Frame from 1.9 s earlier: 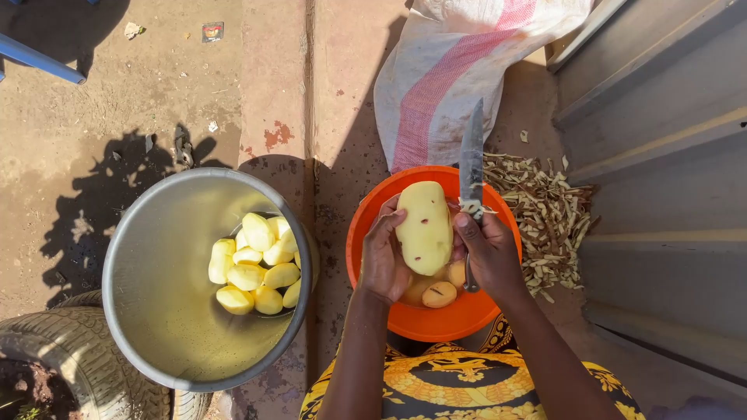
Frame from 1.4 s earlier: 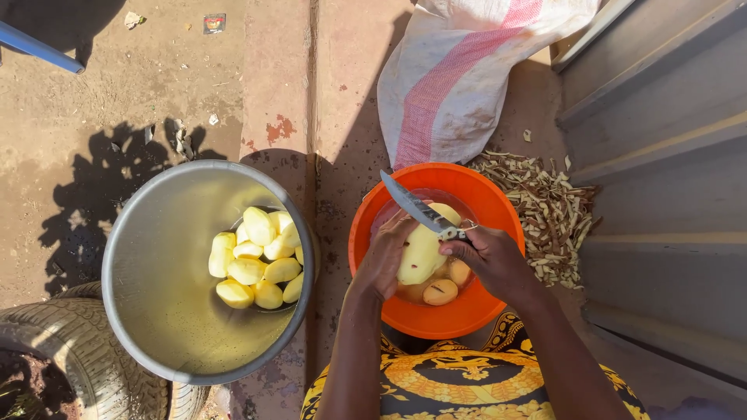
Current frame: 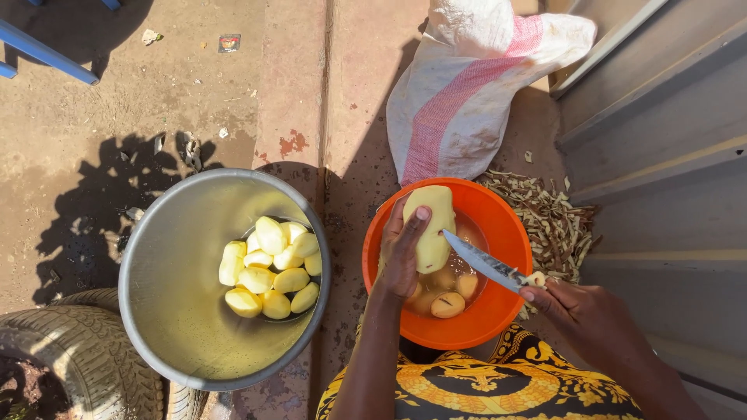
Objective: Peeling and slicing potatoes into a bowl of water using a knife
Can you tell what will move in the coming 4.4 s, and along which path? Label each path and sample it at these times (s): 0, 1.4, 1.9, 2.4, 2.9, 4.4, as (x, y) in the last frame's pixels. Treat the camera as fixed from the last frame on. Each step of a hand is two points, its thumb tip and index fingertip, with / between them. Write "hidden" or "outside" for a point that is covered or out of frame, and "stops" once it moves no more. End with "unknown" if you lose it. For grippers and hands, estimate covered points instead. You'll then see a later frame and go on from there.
kitchen knife with black handle: (504, 274) (469, 300) (481, 301) (490, 260) (443, 247) (474, 231)
large oblong peeled potato: (430, 228) (425, 218) (427, 223) (441, 229) (448, 244) (447, 241)
left hand: (424, 208)/(427, 188) (438, 222)/(409, 193) (428, 216)/(411, 194) (420, 211)/(439, 204) (451, 216)/(463, 229) (454, 204)/(461, 223)
right hand: (531, 295)/(551, 322) (475, 316)/(490, 377) (493, 321)/(509, 369) (496, 271)/(476, 302) (459, 271)/(460, 274) (477, 249)/(472, 279)

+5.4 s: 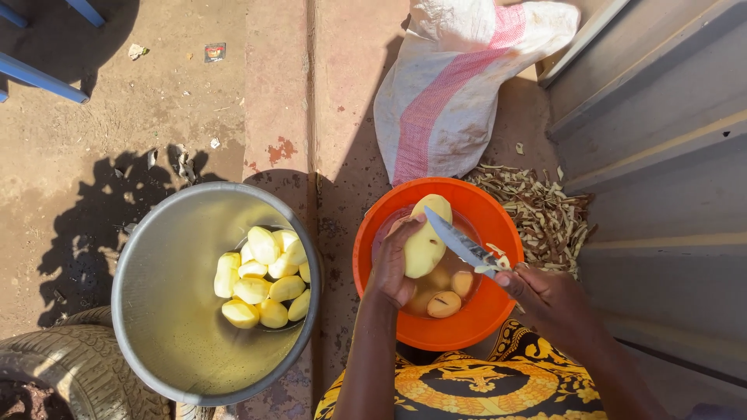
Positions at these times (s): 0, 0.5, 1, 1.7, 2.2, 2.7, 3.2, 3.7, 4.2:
kitchen knife with black handle: (481, 259) (521, 275) (503, 288) (500, 300) (521, 314) (516, 319) (519, 313) (471, 294) (475, 291)
large oblong peeled potato: (426, 236) (423, 241) (417, 247) (428, 254) (441, 268) (441, 264) (439, 248) (410, 214) (400, 222)
left hand: (424, 216)/(435, 216) (427, 224)/(417, 219) (422, 232)/(411, 227) (436, 241)/(427, 235) (452, 261)/(445, 245) (451, 260)/(449, 240) (443, 239)/(441, 222) (414, 213)/(389, 192) (390, 214)/(378, 205)
right hand: (503, 277)/(508, 304) (546, 300)/(589, 306) (529, 311)/(570, 322) (520, 317)/(551, 341) (540, 336)/(588, 348) (538, 330)/(586, 365) (538, 323)/(557, 370) (484, 311)/(490, 366) (481, 292)/(463, 332)

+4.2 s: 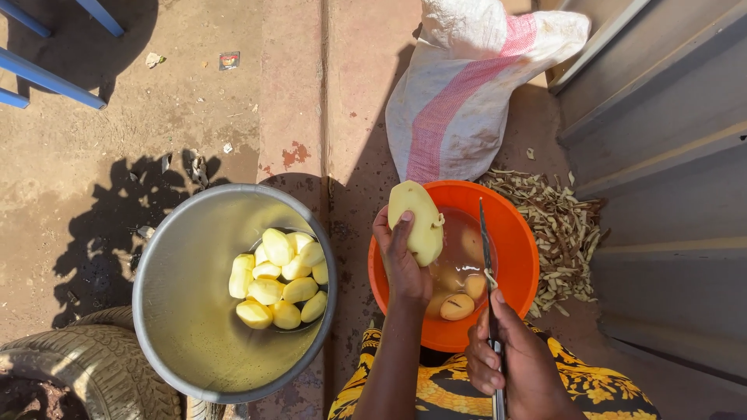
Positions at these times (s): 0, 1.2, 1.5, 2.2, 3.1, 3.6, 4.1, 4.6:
kitchen knife with black handle: (491, 292) (500, 224) (484, 231) (531, 292) (533, 293) (516, 302) (521, 300) (504, 317)
large oblong peeled potato: (417, 223) (453, 237) (440, 230) (438, 244) (437, 244) (430, 243) stops
left hand: (408, 215)/(394, 207) (439, 217)/(449, 211) (427, 210)/(440, 203) (439, 218)/(433, 213) (438, 220)/(430, 214) (435, 224)/(425, 212) (440, 226)/(429, 214) (430, 221)/(423, 213)
right hand: (497, 293)/(480, 332) (477, 244)/(478, 239) (495, 256)/(492, 270) (557, 311)/(589, 317) (561, 316)/(594, 319) (537, 320)/(568, 339) (543, 325)/(578, 333) (518, 326)/(537, 364)

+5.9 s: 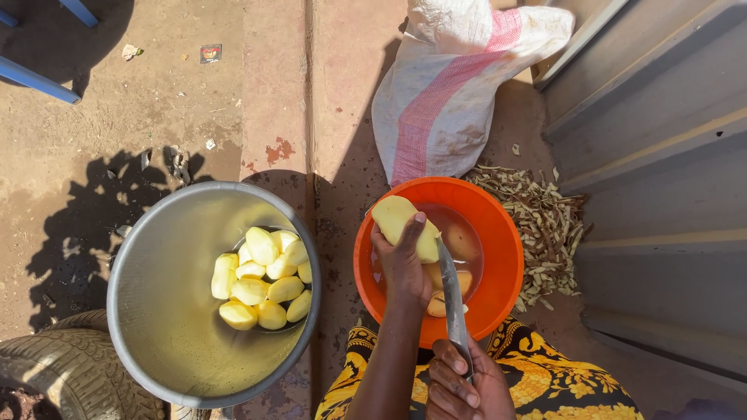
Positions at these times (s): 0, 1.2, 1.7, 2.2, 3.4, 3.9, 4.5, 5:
kitchen knife with black handle: (456, 321) (498, 226) (496, 224) (490, 245) (487, 251) (515, 242) (501, 250) (468, 248)
large oblong peeled potato: (406, 228) (445, 252) (438, 238) (436, 237) (267, 259) stops
small round peeled potato: hidden hidden hidden hidden hidden hidden (452, 248) (439, 260)
left hand: (421, 215)/(388, 211) (451, 217)/(461, 214) (423, 215)/(422, 213) (435, 221)/(421, 214) (407, 222)/(377, 215) (411, 236)/(398, 232) (442, 218)/(457, 231) (423, 236)/(441, 231)
right hand: (458, 331)/(464, 369) (477, 234)/(474, 229) (473, 235)/(476, 240) (478, 235)/(477, 252) (476, 253)/(475, 262) (503, 249)/(503, 256) (490, 243)/(484, 258) (458, 257)/(464, 283)

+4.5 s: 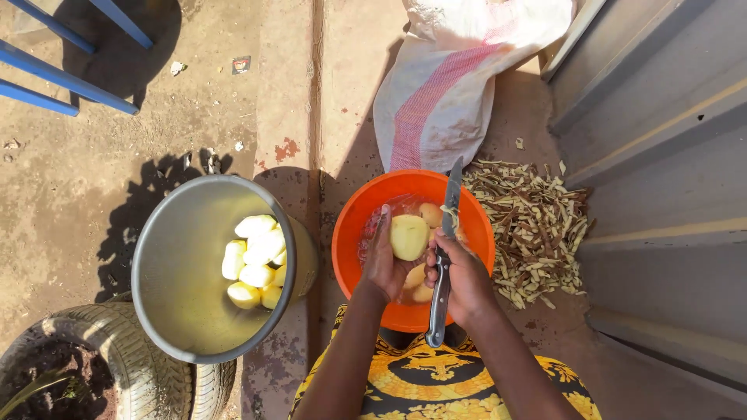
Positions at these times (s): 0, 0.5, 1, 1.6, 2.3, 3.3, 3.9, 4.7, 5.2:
kitchen knife with black handle: (447, 239) (419, 237) (411, 238) (391, 242) (410, 232) (428, 231) (453, 236) (399, 242) (420, 231)
small round peeled potato: (409, 237) (407, 250) (411, 245) (422, 240) (405, 254) (402, 250) (413, 257) (401, 260) (397, 240)
left hand: (396, 208)/(417, 222) (381, 225)/(399, 221) (379, 224)/(395, 218) (368, 233)/(390, 222) (371, 223)/(383, 229) (361, 220)/(376, 228) (393, 212)/(400, 230) (388, 222)/(401, 224) (368, 209)/(381, 217)
right hand: (436, 232)/(432, 246) (408, 245)/(416, 270) (408, 262)/(418, 275) (393, 261)/(416, 284) (410, 251)/(412, 278) (426, 238)/(415, 269) (430, 238)/(438, 244) (400, 261)/(406, 279) (423, 228)/(412, 261)

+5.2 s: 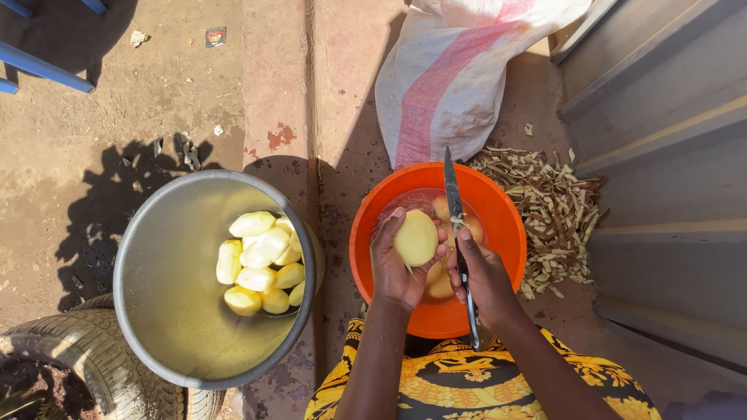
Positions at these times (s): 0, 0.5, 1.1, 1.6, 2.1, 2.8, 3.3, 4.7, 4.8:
kitchen knife with black handle: (459, 233) (477, 232) (476, 234) (490, 230) (498, 225) (459, 234) (460, 232) (473, 229) (480, 226)
small round peeled potato: (416, 237) (320, 227) (234, 278) stops
small oval peeled potato: hidden hidden hidden hidden (440, 242) (443, 246) (430, 237) (438, 228) (443, 222)
left hand: (402, 210)/(415, 218) (315, 225)/(320, 224) (423, 252)/(380, 257) (406, 255)/(405, 255) (434, 202)/(440, 218) (439, 213)/(444, 221) (427, 219)/(422, 211) (418, 221)/(428, 200) (444, 236)/(435, 195)
right hand: (464, 230)/(449, 266) (477, 226)/(463, 257) (476, 232)/(466, 264) (490, 228)/(478, 260) (497, 214)/(483, 246) (456, 264)/(462, 277) (450, 255)/(458, 269) (465, 238)/(462, 255) (470, 235)/(463, 249)

